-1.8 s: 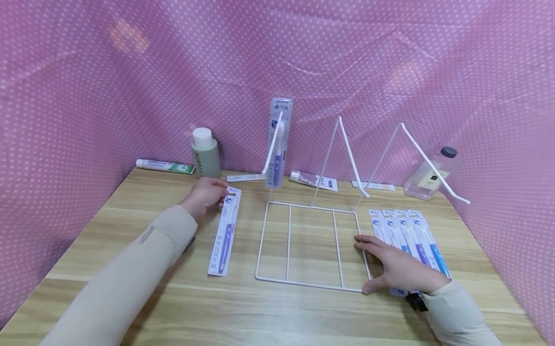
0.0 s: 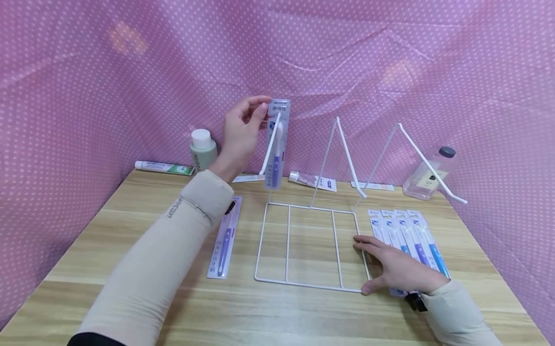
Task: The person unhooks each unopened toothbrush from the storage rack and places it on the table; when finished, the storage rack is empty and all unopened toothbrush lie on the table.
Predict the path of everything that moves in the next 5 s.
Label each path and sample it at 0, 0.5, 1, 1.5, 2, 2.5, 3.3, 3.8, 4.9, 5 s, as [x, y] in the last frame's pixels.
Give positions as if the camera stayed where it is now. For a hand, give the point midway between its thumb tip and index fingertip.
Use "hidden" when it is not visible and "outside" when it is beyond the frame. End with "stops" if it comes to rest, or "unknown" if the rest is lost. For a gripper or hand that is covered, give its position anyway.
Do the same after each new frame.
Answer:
packaged purple toothbrush: [277, 145] [279, 149] [275, 161] [274, 182] [269, 198] [260, 213] [205, 186] [195, 205] [210, 224] [210, 226]
left hand: [265, 104] [268, 109] [264, 118] [258, 139] [255, 157] [251, 162] [189, 128] [190, 149] [213, 191] [213, 193]

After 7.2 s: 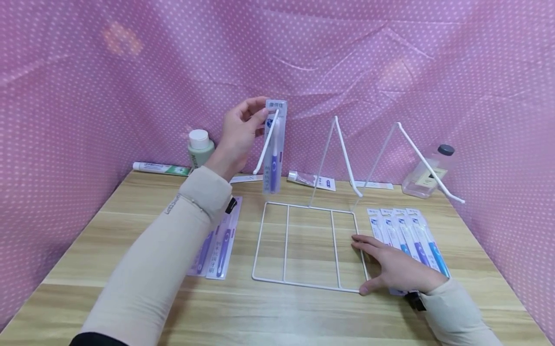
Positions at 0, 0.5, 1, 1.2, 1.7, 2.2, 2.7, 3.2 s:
packaged purple toothbrush: [275, 147] [269, 164] [259, 191] [257, 199] [250, 220] [255, 224] [194, 197] [187, 216]
left hand: [265, 107] [259, 123] [250, 148] [246, 158] [238, 177] [238, 184] [178, 145] [191, 170]

